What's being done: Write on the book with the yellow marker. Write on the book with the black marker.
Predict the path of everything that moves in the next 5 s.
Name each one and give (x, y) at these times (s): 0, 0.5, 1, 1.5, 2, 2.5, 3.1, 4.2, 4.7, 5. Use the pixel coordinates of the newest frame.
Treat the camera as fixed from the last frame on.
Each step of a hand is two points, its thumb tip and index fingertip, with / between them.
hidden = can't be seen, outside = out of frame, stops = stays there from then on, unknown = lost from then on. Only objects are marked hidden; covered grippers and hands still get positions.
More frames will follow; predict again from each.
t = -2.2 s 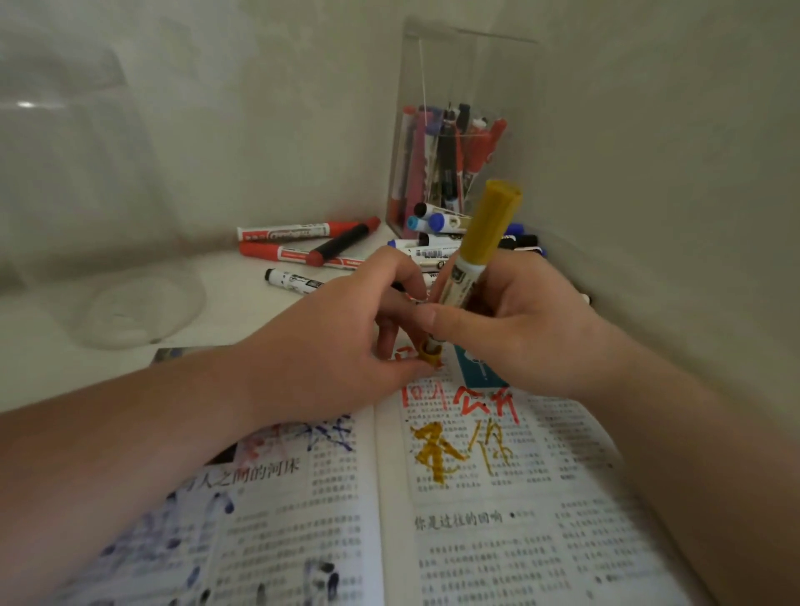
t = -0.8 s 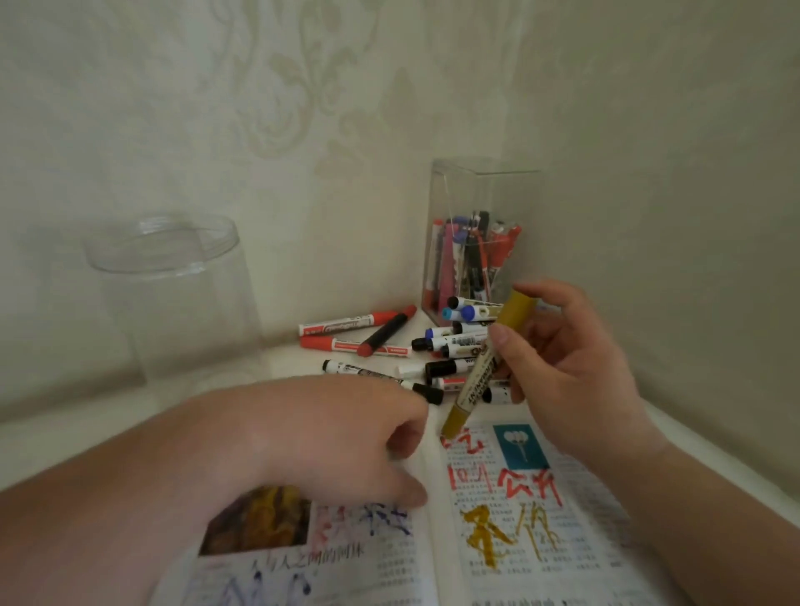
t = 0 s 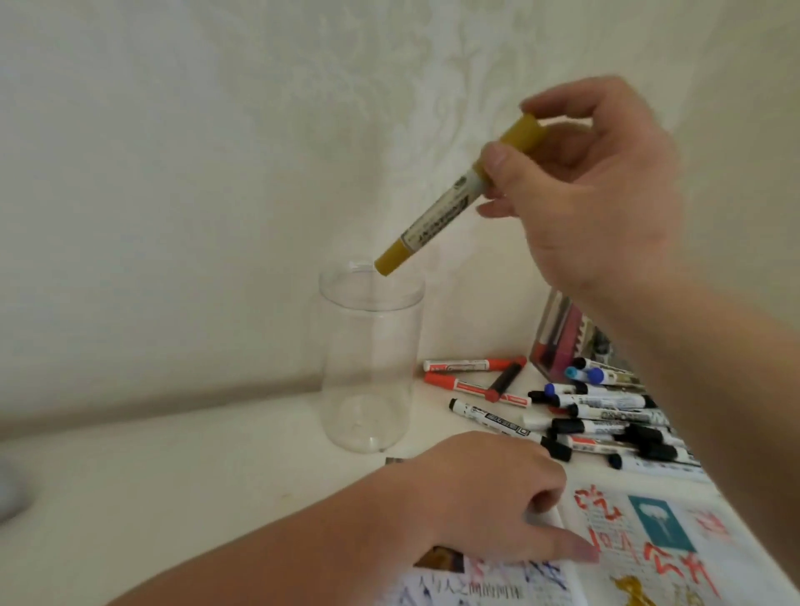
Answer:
yellow marker: (458, 197) (403, 270) (371, 387) stops
white marker with black ends: (504, 426) (504, 426) (504, 426) (500, 414) (660, 447) (665, 452) (768, 430) outside outside outside
black marker cap: (556, 449) (556, 449) (556, 449) (563, 461) (571, 475) (567, 457) (556, 470) (585, 507) (578, 507) (576, 507)
left hand: (593, 547)/(528, 509) (593, 530)/(525, 506) (593, 530)/(532, 506) (596, 514)/(538, 505) (600, 461)/(578, 456) (603, 469)/(610, 462) (603, 497)/(619, 465) (624, 535)/(625, 510) (627, 539)/(604, 515) (621, 538)/(603, 515)
right hand: (491, 149)/(527, 111) (401, 218)/(411, 203) (511, 283)/(506, 277) (529, 424)/(510, 399) (637, 458)/(605, 445) (624, 459)/(614, 448) (711, 427)/(725, 440) (727, 577)/(769, 590) (748, 605)/outside (751, 584)/outside

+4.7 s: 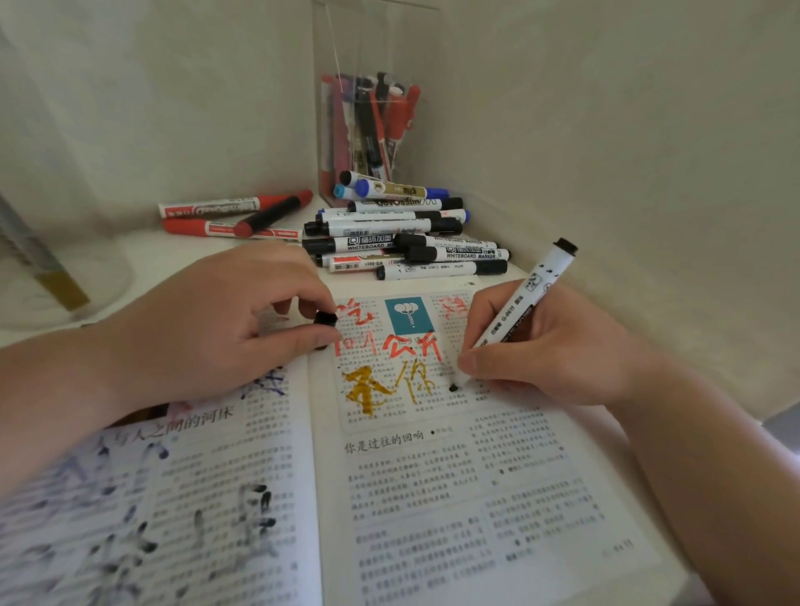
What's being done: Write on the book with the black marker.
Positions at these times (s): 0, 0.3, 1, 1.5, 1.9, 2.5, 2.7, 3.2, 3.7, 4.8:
white marker with black ends: (515, 312) (527, 294) (525, 302) (532, 292) (529, 300) (526, 295) (558, 243) (371, 216) (349, 248) (272, 212)
black marker cap: (325, 320) (324, 320) (325, 319) (325, 319) (324, 319) (326, 320) (329, 319) (318, 312) (321, 312) (260, 273)
left hand: (341, 330)/(338, 318) (337, 332)/(336, 318) (333, 337)/(341, 317) (332, 336)/(345, 314) (335, 339)/(345, 314) (339, 340)/(350, 307) (342, 339)/(353, 265) (337, 328)/(336, 220) (343, 328)/(336, 241) (272, 244)/(279, 244)
right hand: (458, 358)/(478, 359) (466, 341)/(498, 342) (462, 348)/(487, 350) (470, 341)/(496, 338) (475, 349)/(499, 350) (483, 335)/(509, 336) (471, 267)/(501, 270) (315, 245)/(342, 248) (293, 282)/(316, 282) outside

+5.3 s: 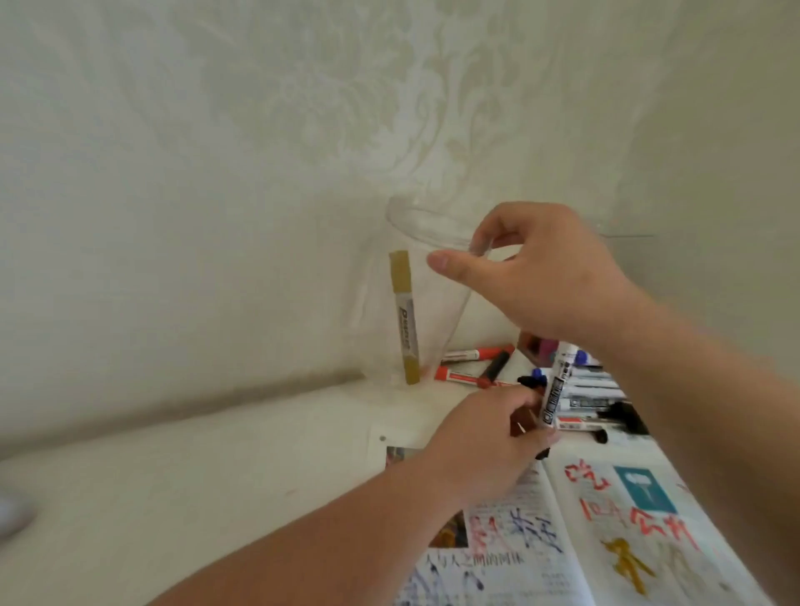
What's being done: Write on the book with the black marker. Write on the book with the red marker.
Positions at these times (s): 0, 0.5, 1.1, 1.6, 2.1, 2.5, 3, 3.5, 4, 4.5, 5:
yellow marker: (405, 317) (782, 374) outside stops
white marker with black ends: (556, 390) (638, 385) (579, 370) (368, 383) (337, 384) stops
black marker cap: (542, 451) (621, 446) (594, 438) (429, 413) (311, 395) stops
round clear plastic jar: (419, 297) outside outside stops
black marker with red ends: (495, 367) hidden hidden hidden hidden (539, 332) (556, 410) (561, 406) (598, 385) (673, 539) (714, 561)
red marker cap: hidden hidden hidden hidden hidden (516, 354) (530, 415) (530, 397) (591, 411) (713, 573) (742, 572)
white marker with red cap: (475, 355) (475, 355) (475, 355) (475, 355) (475, 355) (477, 358) (479, 362) (505, 356) (535, 348) (586, 389) (563, 360)
red and white whiteboard marker: (465, 377) (465, 377) (465, 377) (465, 377) (465, 377) (465, 377) (488, 388) (487, 322) (536, 342) (573, 396) (551, 368)
left hand: (564, 423)/(555, 420) (666, 426)/(648, 417) (620, 416)/(619, 410) (344, 385)/(353, 375) (436, 413)/(430, 416) (531, 385)/(513, 361) (460, 382)/(462, 378) (465, 348)/(462, 341) (560, 368)/(556, 351) (581, 423)/(582, 427) (583, 409)/(587, 402)
right hand: (428, 249)/(468, 257) outside outside (461, 376)/(454, 364) (513, 387)/(500, 378) (581, 314)/(570, 298) (607, 410)/(618, 400) (623, 419)/(605, 406) (656, 399)/(634, 367) (608, 424)/(590, 387) (620, 444)/(658, 443)

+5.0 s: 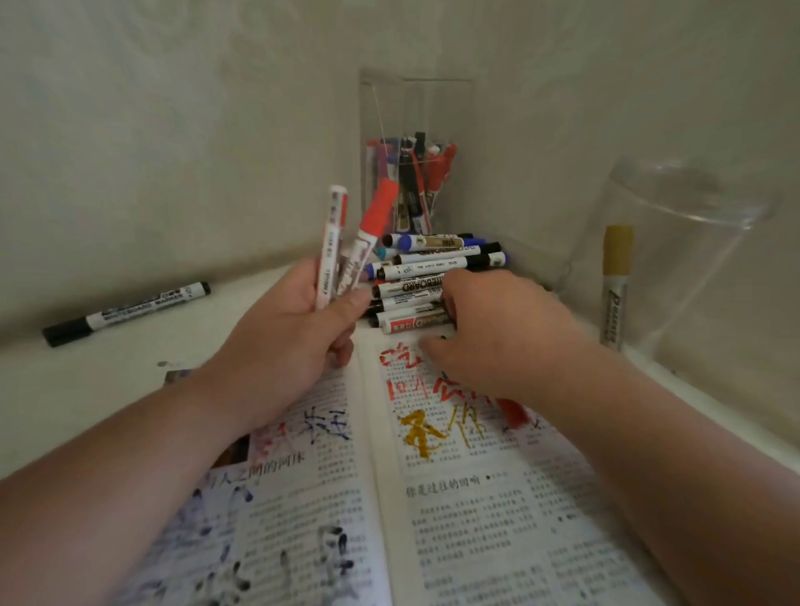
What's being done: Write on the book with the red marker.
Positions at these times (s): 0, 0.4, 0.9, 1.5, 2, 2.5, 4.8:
black marker with red ends: (510, 407) (469, 322) (459, 321) (448, 313) (473, 279) (476, 281) hidden
red marker cap: (514, 414) (498, 380) (484, 382) (468, 381) (400, 328) hidden hidden
white marker with red cap: (365, 240) (400, 377) (303, 403) (377, 267) (410, 275) (422, 278) hidden
red and white whiteboard marker: (331, 247) (391, 339) (279, 409) (349, 285) (373, 282) (375, 283) hidden
open book: (372, 465) (375, 479) (274, 495) (264, 488) stops
left hand: (369, 289)/(372, 280) (428, 408)/(393, 425) (326, 484)/(261, 441) (418, 350)/(351, 353) (420, 342)/(419, 312) (414, 339)/(388, 372) unknown
right hand: (422, 320)/(451, 311) (434, 293)/(453, 310) (431, 293)/(441, 309) (421, 268)/(432, 305) (412, 248)/(411, 305) (406, 278)/(435, 317) unknown

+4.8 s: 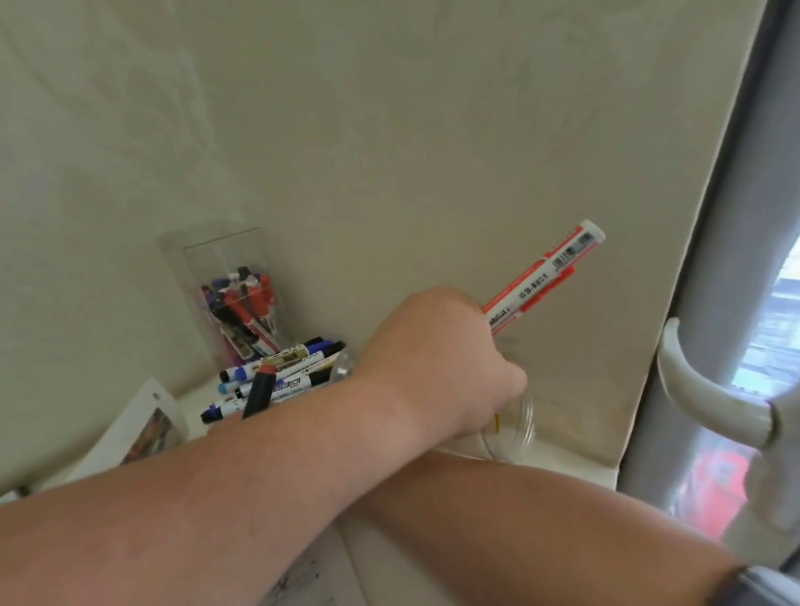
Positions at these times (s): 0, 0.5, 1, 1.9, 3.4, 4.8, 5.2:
black marker with red ends: hidden hidden hidden (223, 486) (280, 493) (293, 485) (301, 479)
red marker cap: hidden hidden hidden hidden (104, 587) (142, 572) (137, 576)
white marker with red cap: hidden hidden hidden (119, 491) (142, 520) (137, 522) (136, 527)
red and white whiteboard marker: hidden hidden hidden (100, 494) (125, 528) (150, 536) (146, 541)

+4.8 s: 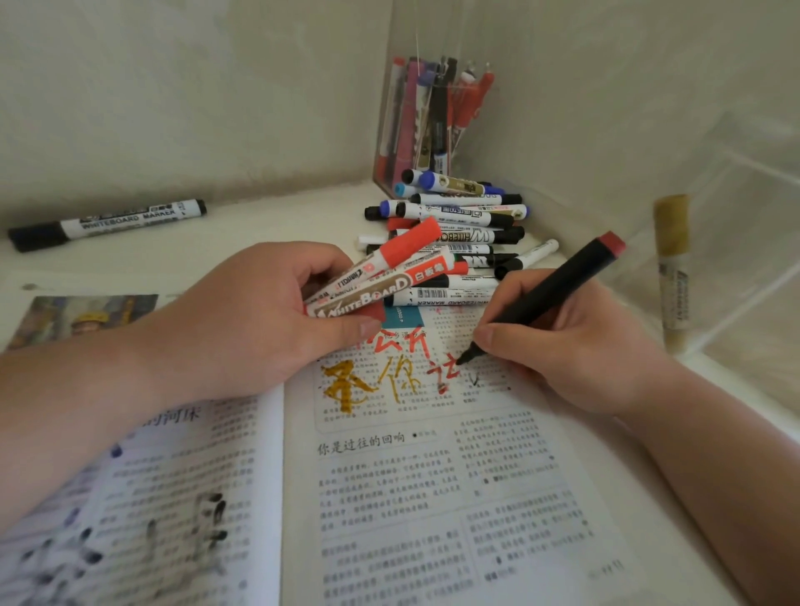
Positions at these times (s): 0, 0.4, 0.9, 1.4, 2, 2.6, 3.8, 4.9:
black marker with red ends: (542, 297) (547, 296) (548, 304) (540, 259) (447, 214) (416, 254) (652, 78) (680, 214)
red marker cap: (368, 314) (369, 314) (374, 313) (381, 303) (372, 306) hidden hidden hidden
white marker with red cap: (372, 265) (377, 268) (375, 264) (355, 242) (345, 237) (344, 233) (384, 235) (415, 226)
red and white whiteboard marker: (381, 285) (383, 286) (384, 282) (378, 268) (372, 265) (355, 247) (317, 210) (329, 217)
left hand: (391, 324)/(375, 305) (388, 323)/(374, 302) (390, 322)/(369, 304) (380, 327)/(363, 289) (377, 331)/(360, 283) (369, 338)/(368, 280) (379, 231)/(377, 239) (363, 282)/(367, 261)
right hand: (472, 334)/(482, 333) (478, 335)/(487, 335) (483, 352)/(499, 352) (455, 311)/(464, 267) (377, 260)/(388, 252) (354, 297)/(356, 279) outside (387, 211)/(414, 156)

